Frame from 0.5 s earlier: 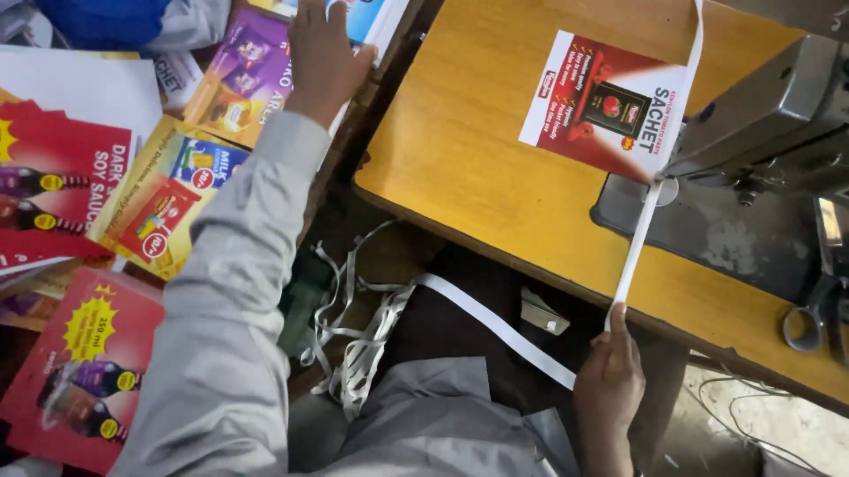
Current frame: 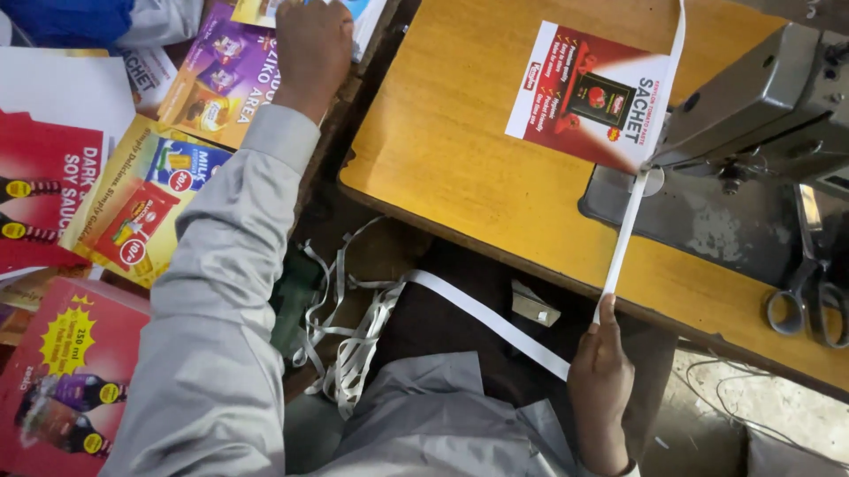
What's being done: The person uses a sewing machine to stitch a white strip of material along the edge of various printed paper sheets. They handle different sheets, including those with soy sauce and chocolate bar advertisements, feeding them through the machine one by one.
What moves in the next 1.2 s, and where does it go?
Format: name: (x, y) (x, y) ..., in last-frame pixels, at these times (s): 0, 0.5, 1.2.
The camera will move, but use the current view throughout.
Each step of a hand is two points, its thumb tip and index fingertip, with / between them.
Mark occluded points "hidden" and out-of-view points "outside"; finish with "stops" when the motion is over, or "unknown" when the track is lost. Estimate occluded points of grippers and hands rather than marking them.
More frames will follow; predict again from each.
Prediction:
Zesta jam advertisement sheet: (325, 8) (492, 171) (516, 191)
left hand: (344, 24)/(343, 36) (534, 254)/(524, 247) (547, 286)/(544, 276)

